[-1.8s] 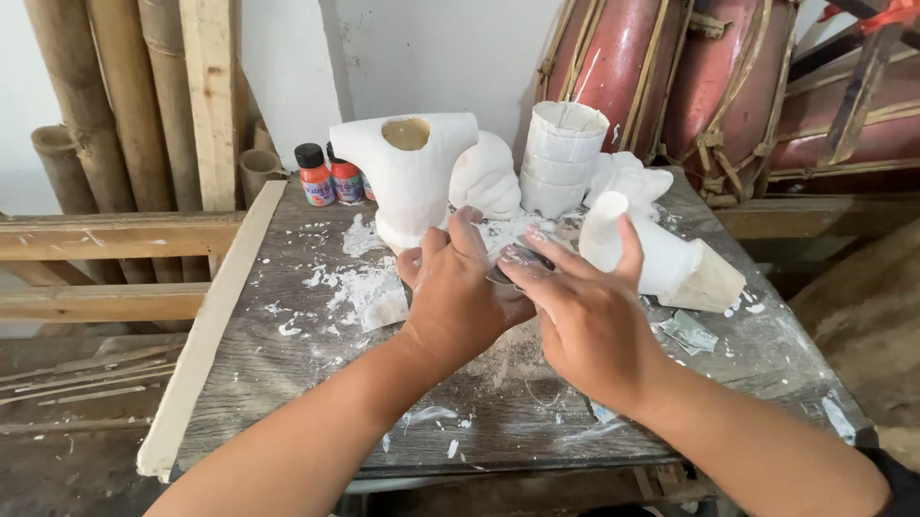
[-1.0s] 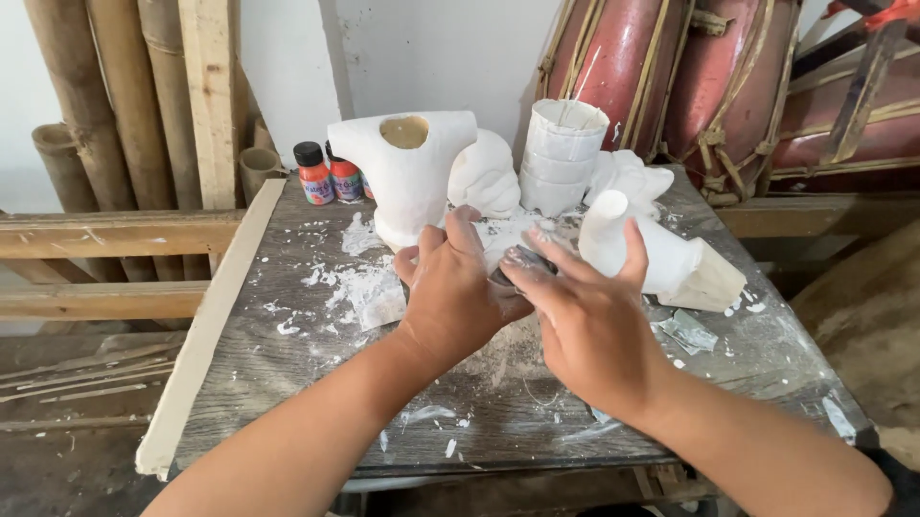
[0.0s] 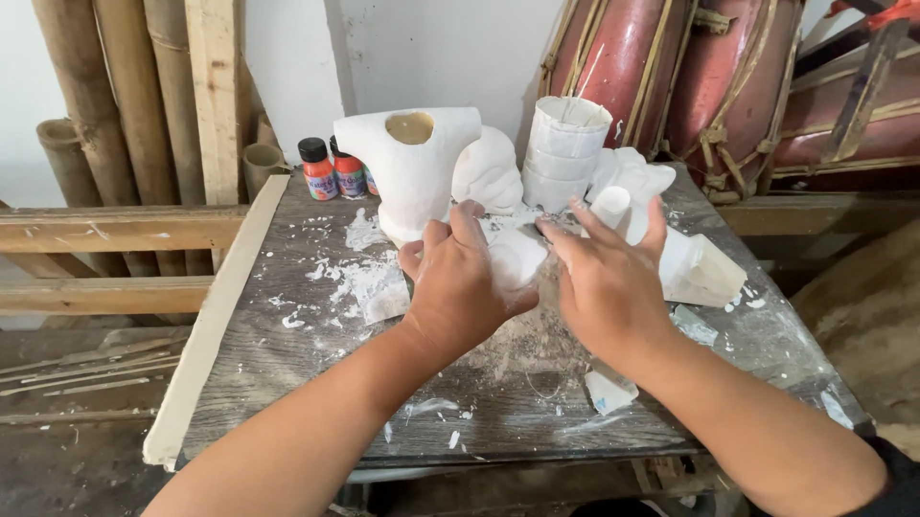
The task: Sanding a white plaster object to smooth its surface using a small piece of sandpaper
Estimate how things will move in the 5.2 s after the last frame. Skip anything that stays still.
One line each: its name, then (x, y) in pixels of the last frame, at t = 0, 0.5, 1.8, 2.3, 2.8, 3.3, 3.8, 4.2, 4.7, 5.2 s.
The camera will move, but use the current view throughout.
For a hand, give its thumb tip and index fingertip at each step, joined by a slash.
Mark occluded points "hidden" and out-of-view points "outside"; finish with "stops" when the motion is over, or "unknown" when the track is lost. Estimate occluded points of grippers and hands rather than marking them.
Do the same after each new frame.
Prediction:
small dark gray sandpaper piece: (548, 225) (535, 231) (519, 262) (538, 234) (544, 226) (526, 240) (523, 246) (537, 229) (524, 242) (538, 224)
right hand: (572, 262)/(542, 229) (559, 272)/(531, 231) (543, 300)/(509, 270) (556, 278)/(528, 237) (573, 266)/(542, 223) (548, 280)/(521, 241) (546, 274)/(523, 262) (558, 241)/(540, 235) (543, 263)/(524, 243) (558, 241)/(541, 236)

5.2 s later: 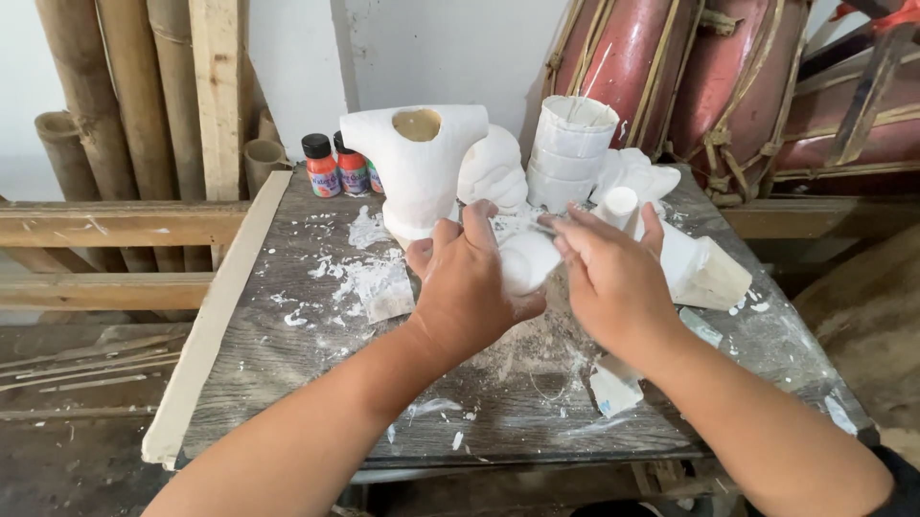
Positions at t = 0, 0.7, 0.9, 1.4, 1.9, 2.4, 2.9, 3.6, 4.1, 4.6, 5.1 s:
small dark gray sandpaper piece: (545, 224) (524, 245) (545, 224) (548, 224) (523, 247) (547, 223) (547, 223) (540, 226) (549, 224) (535, 234) (540, 231)
right hand: (566, 241)/(548, 236) (548, 266)/(527, 250) (566, 242)/(547, 232) (571, 241)/(554, 230) (552, 276)/(516, 249) (566, 242)/(545, 232) (562, 244)/(548, 230) (566, 250)/(537, 235) (567, 239)/(552, 223) (564, 257)/(531, 239) (559, 253)/(542, 234)

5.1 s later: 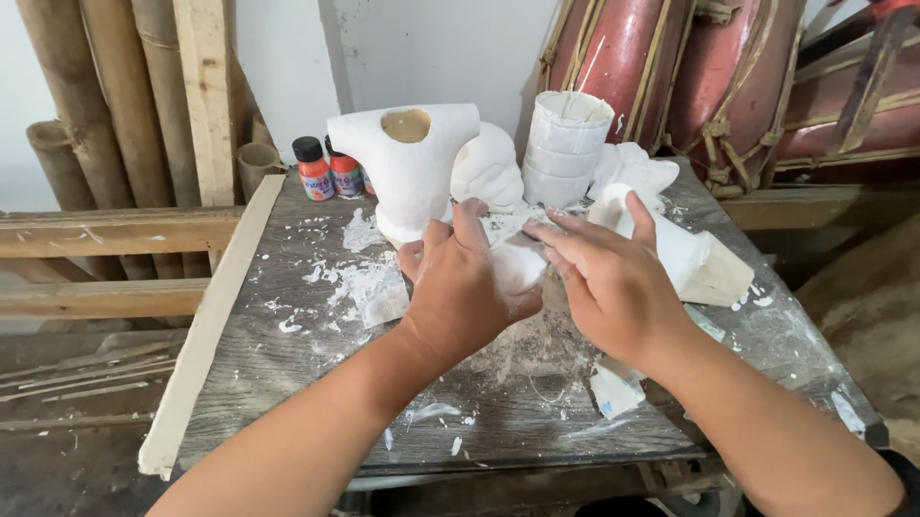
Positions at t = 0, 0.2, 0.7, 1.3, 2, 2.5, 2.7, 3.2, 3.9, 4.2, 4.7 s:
white carved plaster head: (515, 267) (518, 260) (519, 263) (523, 261) (518, 269) (518, 260) (522, 258) (525, 256) (528, 238) (537, 250) (551, 244)
small dark gray sandpaper piece: (533, 230) (542, 221) (539, 223) (545, 222) (532, 232) (546, 227) (549, 225) (553, 221) (583, 200) (579, 199) (595, 189)
left hand: (539, 287)/(480, 214) (542, 294)/(480, 214) (545, 296)/(479, 214) (549, 295)/(484, 213) (541, 309)/(483, 211) (542, 309)/(479, 209) (545, 292)/(481, 214) (546, 288)/(490, 211) (552, 253)/(488, 193) (575, 308)/(514, 209) (582, 307)/(547, 192)
right hand: (553, 252)/(536, 232) (562, 238)/(546, 230) (556, 240)/(544, 223) (562, 236)/(548, 223) (559, 253)/(526, 235) (575, 253)/(543, 226) (571, 242)/(556, 232) (568, 232)/(558, 221) (593, 198)/(566, 194) (586, 206)/(569, 194) (601, 194)/(586, 174)

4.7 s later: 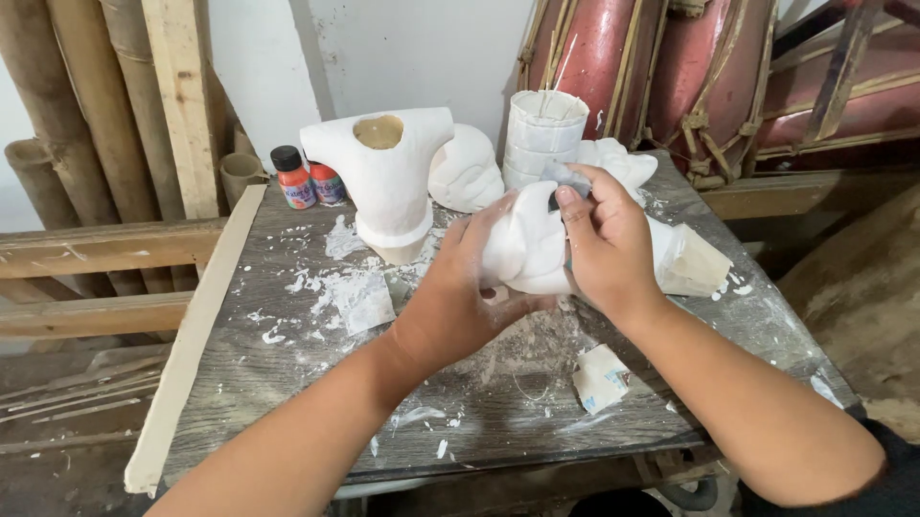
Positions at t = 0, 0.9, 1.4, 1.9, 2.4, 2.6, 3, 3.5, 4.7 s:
white carved plaster head: (525, 244) (519, 266) (521, 264) (514, 267) (516, 270) (510, 271) (519, 267) stops
small dark gray sandpaper piece: (566, 187) (516, 210) (536, 197) (536, 208) (543, 211) (537, 215) (528, 217) (543, 204) (540, 204)
left hand: (557, 306)/(518, 192) (546, 333)/(493, 231) (542, 335)/(500, 232) (537, 336)/(497, 235) (538, 321)/(501, 232) (508, 306)/(502, 228) (540, 331)/(499, 227) (547, 324)/(504, 233) (550, 334)/(502, 221)
right hand: (572, 192)/(557, 172) (530, 229)/(510, 208) (551, 213)/(526, 200) (539, 235)/(515, 229) (535, 239)/(515, 231) (538, 247)/(507, 241) (549, 222)/(522, 212) (549, 226)/(526, 208) (558, 234)/(543, 203)

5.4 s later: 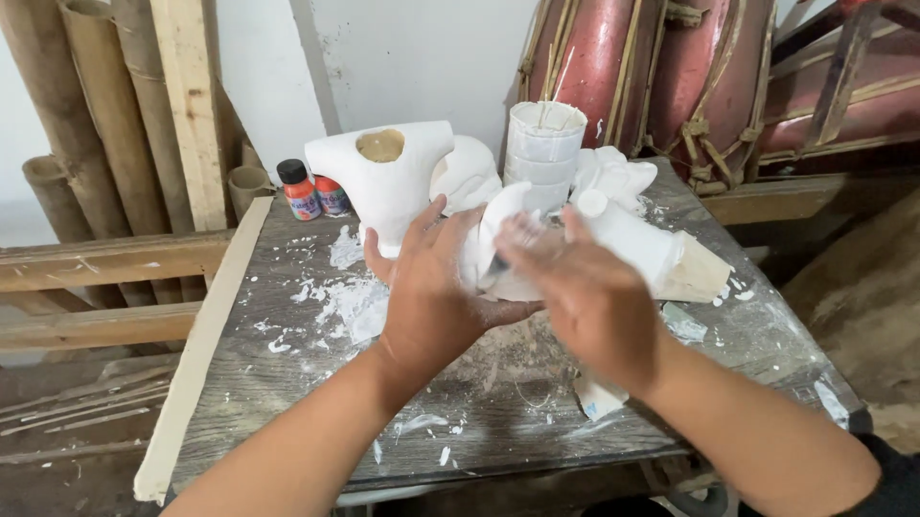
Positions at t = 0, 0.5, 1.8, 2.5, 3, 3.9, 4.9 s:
white carved plaster head: (497, 241) (501, 229) (506, 230) (508, 256) (517, 258) (502, 265) (513, 246)
small dark gray sandpaper piece: (507, 253) (486, 279) (481, 275) (530, 217) (540, 201) (523, 219) (558, 202)
left hand: (539, 310)/(487, 214) (505, 279)/(488, 213) (508, 290)/(491, 213) (550, 319)/(490, 214) (552, 323)/(499, 216) (543, 311)/(496, 224) (560, 301)/(484, 215)
right hand: (534, 264)/(507, 241) (515, 292)/(482, 273) (508, 302)/(478, 284) (548, 244)/(530, 216) (573, 220)/(540, 194) (531, 259)/(500, 240) (581, 188)/(568, 171)

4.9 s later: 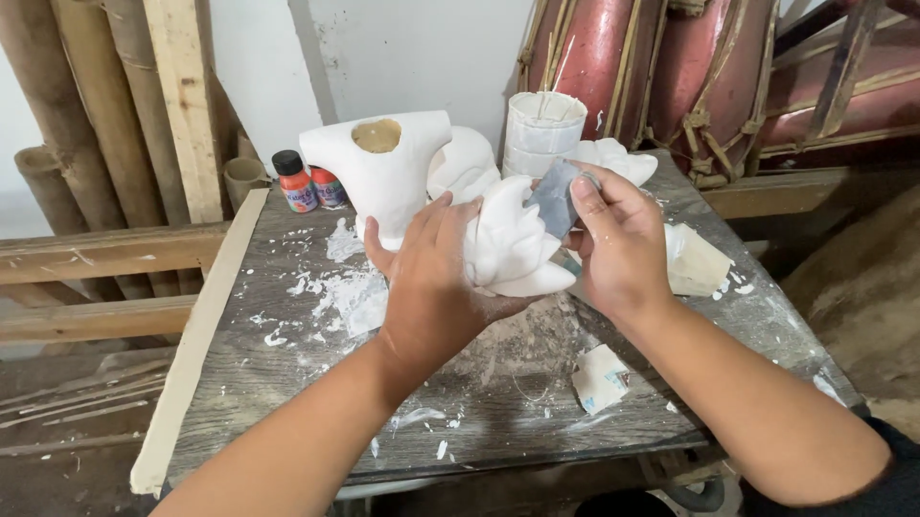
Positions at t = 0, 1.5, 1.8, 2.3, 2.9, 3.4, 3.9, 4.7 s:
white carved plaster head: (510, 241) (484, 229) (481, 229) (486, 229) (486, 228) (487, 232) (498, 238) (492, 231)
small dark gray sandpaper piece: (556, 197) (508, 244) (512, 242) (530, 220) (530, 252) (538, 236) (572, 185) (492, 265)
left hand: (559, 297)/(481, 210) (517, 271)/(477, 200) (533, 289)/(471, 191) (528, 291)/(465, 195) (532, 295)/(477, 192) (540, 298)/(473, 186) (541, 300)/(472, 199) (489, 272)/(475, 205)
right hand: (579, 182)/(566, 165) (513, 282)/(488, 256) (517, 278)/(490, 255) (524, 254)/(508, 244) (534, 284)/(514, 282) (543, 267)/(518, 261) (567, 190)/(562, 172) (495, 294)/(477, 288)

